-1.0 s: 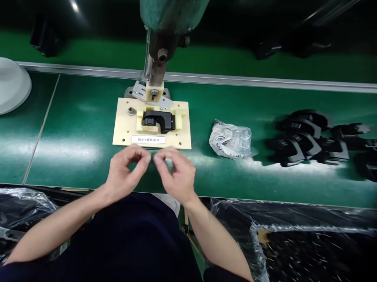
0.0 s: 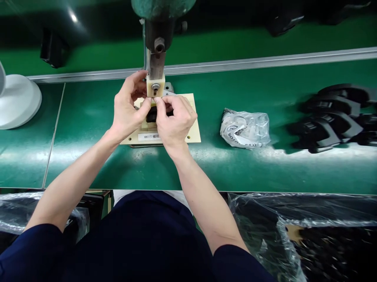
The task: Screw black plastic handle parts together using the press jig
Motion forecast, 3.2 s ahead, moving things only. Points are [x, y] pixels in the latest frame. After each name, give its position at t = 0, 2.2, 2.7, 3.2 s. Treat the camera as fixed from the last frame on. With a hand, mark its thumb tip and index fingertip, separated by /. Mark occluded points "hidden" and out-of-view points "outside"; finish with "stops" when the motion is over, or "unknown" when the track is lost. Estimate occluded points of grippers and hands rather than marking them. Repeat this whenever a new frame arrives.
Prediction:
left hand: [161, 95]/[148, 72] [146, 104]/[144, 72] [133, 123]/[125, 95] [113, 160]/[115, 149]

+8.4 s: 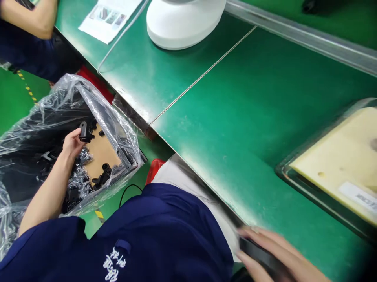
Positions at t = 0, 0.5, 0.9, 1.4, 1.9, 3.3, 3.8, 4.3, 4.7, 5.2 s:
black plastic C-shaped handle body: [84, 131] [221, 239] [243, 268] outside hidden hidden outside stops
left hand: [83, 127]/[89, 128] [232, 239]/[243, 243] unknown

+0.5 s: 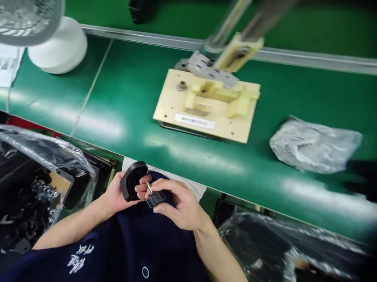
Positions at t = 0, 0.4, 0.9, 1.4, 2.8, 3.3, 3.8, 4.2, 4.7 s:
black plastic C-shaped handle body: [132, 179] [142, 185] [157, 194] [258, 109] [232, 95] [224, 101] stops
black knob with threaded bolt: [156, 198] [169, 205] [171, 195] [238, 110] [214, 100] [208, 104] stops
small metal screw: hidden hidden hidden hidden hidden hidden [354, 152] [324, 168] [227, 167]
right hand: [151, 204]/[147, 189] [169, 216]/[168, 198] [170, 205]/[174, 178] [237, 111]/[250, 92] [241, 110]/[244, 88] [342, 134]/[329, 123] [362, 152]/[346, 155] [348, 167]/[332, 163] [232, 174]/[226, 170]

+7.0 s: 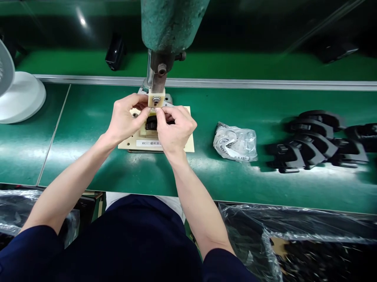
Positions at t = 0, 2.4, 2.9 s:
black plastic C-shaped handle body: [153, 121] [153, 121] [168, 162]
black knob with threaded bolt: [151, 125] [151, 125] [156, 167]
left hand: [152, 106]/[152, 103] [111, 155]/[109, 143] [113, 171]/[123, 150]
right hand: [159, 104]/[156, 113] [169, 128]/[174, 104] [167, 176]/[163, 159]

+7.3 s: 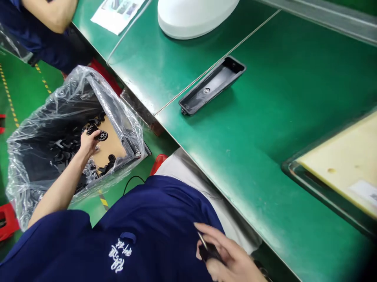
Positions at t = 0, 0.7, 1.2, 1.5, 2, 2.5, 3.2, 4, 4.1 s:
black plastic C-shaped handle body: [96, 132] outside outside hidden hidden hidden hidden hidden hidden

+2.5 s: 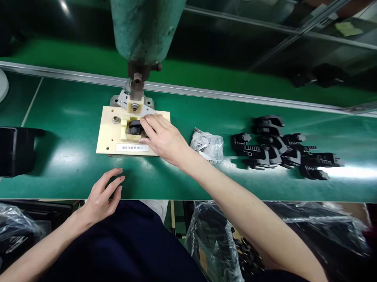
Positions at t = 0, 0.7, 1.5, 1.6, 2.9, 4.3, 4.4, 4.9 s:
small metal screw: hidden hidden hidden hidden [208, 158] [139, 175] [138, 176] [136, 174]
left hand: [117, 184]/[125, 177] [113, 169]/[122, 163] [127, 158]/[134, 144] [123, 163]/[130, 151] [140, 186]/[151, 178] [139, 173]/[137, 179] [139, 174]/[137, 180] [134, 178]/[139, 172]
right hand: [139, 138]/[138, 119] [143, 139]/[140, 120] [208, 150]/[203, 151] [209, 149]/[204, 151] [213, 160]/[210, 156] [141, 177]/[138, 181] [141, 176]/[139, 182] [139, 179]/[129, 175]

